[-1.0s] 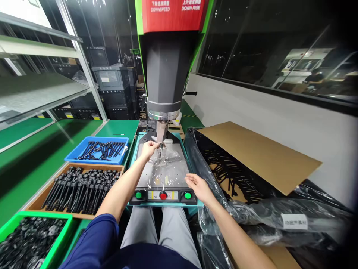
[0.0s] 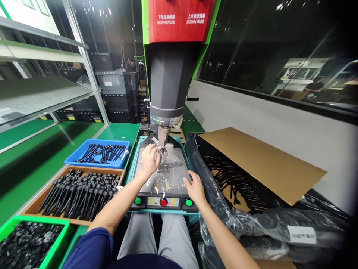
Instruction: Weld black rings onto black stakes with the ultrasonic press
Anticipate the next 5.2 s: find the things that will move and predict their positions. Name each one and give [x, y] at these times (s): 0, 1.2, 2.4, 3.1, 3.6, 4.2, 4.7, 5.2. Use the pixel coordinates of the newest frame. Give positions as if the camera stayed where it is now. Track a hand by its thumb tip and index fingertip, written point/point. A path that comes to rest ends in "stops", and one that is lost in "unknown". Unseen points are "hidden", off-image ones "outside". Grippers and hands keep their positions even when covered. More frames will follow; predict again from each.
clear plastic film: [167, 169] [163, 174] stops
left hand: [158, 154]/[158, 148] [161, 156]/[159, 149] [159, 159]/[157, 150] [159, 159]/[154, 147] [146, 181]/[140, 171] [137, 199]/[130, 192] [137, 200]/[131, 192] [134, 192]/[131, 190]
right hand: [185, 178]/[187, 171] [162, 154]/[163, 148] [159, 159]/[160, 149] [160, 159]/[160, 149] [182, 176]/[181, 168] [190, 201]/[197, 196] [191, 204]/[197, 196] [189, 207]/[193, 203]

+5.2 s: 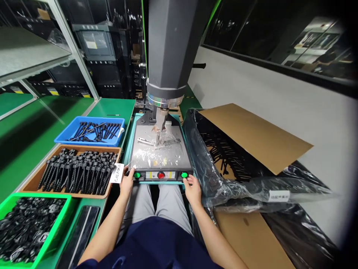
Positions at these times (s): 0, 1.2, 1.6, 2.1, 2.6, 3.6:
clear plastic film: [160, 152] [160, 165] [160, 187] [158, 185] [157, 181] [156, 181]
black stake with ring: [158, 137] [158, 137] [158, 137] [158, 137] [158, 137] [161, 147]
left hand: [132, 169]/[129, 166] [140, 200]/[137, 203] [142, 221]/[137, 216] [147, 217]/[143, 214] unknown
right hand: [185, 178]/[188, 175] [179, 194]/[182, 189] [184, 203]/[187, 193] [179, 200]/[184, 194] [178, 169]/[181, 163] [166, 142]/[164, 137]

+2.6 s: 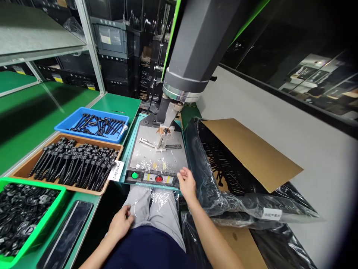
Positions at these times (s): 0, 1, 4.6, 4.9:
black stake with ring: [164, 137] [165, 150] hidden hidden
black stake: hidden hidden [180, 165] [148, 181]
black ring: hidden hidden [102, 173] [139, 174]
right hand: [178, 174]/[182, 168] [172, 145]/[170, 140] [181, 169]/[183, 179] [149, 186]/[151, 195]

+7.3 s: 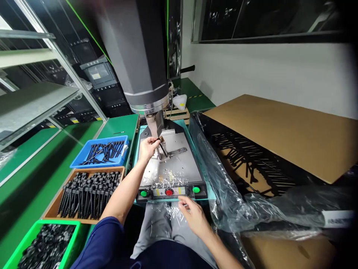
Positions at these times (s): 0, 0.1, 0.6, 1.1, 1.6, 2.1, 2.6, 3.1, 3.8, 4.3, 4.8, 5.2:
clear plastic film: [167, 197] [167, 197] [167, 197] [167, 201] [168, 193] [164, 195] [160, 182] [159, 163] [164, 161] [166, 160] [166, 159] [163, 161]
left hand: [160, 141]/[158, 140] [160, 141]/[159, 140] [159, 142]/[161, 141] [142, 149]/[145, 141] [148, 174]/[145, 169] [147, 178]/[146, 176] [135, 169]/[130, 166] [135, 148]/[131, 148] [148, 137]/[144, 140] [150, 134]/[146, 138] stops
right hand: [180, 203]/[178, 199] [181, 207]/[178, 203] [180, 208]/[176, 207] [184, 185]/[181, 182] [177, 161]/[178, 153] [172, 164]/[169, 160] [173, 161]/[177, 159] [166, 135]/[171, 135] [177, 133]/[181, 134] [177, 135]/[181, 135] [178, 135]/[182, 138] [170, 142]/[167, 141]

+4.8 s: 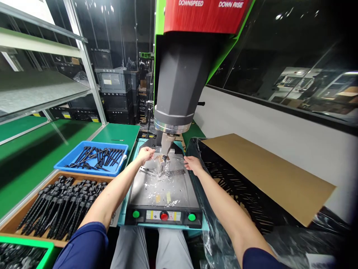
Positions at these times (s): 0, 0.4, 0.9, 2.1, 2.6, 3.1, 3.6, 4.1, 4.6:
clear plastic film: [165, 178] [163, 179] [160, 179] [163, 183] [163, 183] [163, 183] [164, 192] [165, 203] [162, 217]
left hand: [157, 149]/[152, 152] [158, 149]/[153, 152] [150, 149]/[147, 147] [132, 214]/[126, 204] [133, 211]/[128, 203] [132, 222]/[126, 216] [144, 238]/[141, 240] [144, 241]/[138, 244] outside
right hand: [182, 156]/[185, 159] [178, 162]/[174, 159] [164, 168]/[161, 158] [195, 218]/[196, 222] [192, 219]/[194, 224] [185, 229]/[186, 230] [185, 243]/[191, 249] [187, 253]/[192, 258] outside

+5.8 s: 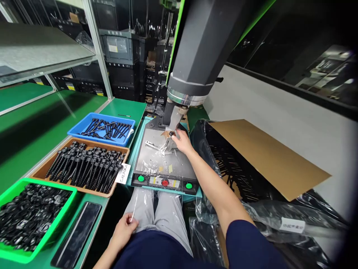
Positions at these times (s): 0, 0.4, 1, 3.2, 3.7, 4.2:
clear plastic film: [157, 187] [144, 193] stops
black stake: [169, 139] [168, 140] [165, 167] hidden hidden hidden
black ring: [172, 134] [171, 134] [173, 158] hidden hidden hidden
left hand: [138, 221]/[135, 217] [135, 218]/[136, 210] [156, 184]/[156, 174] [56, 219]/[57, 219] [54, 201]/[56, 195] [121, 179]/[121, 171]
right hand: [172, 137]/[173, 132] [172, 134]/[171, 132] [175, 159]/[173, 155] unknown

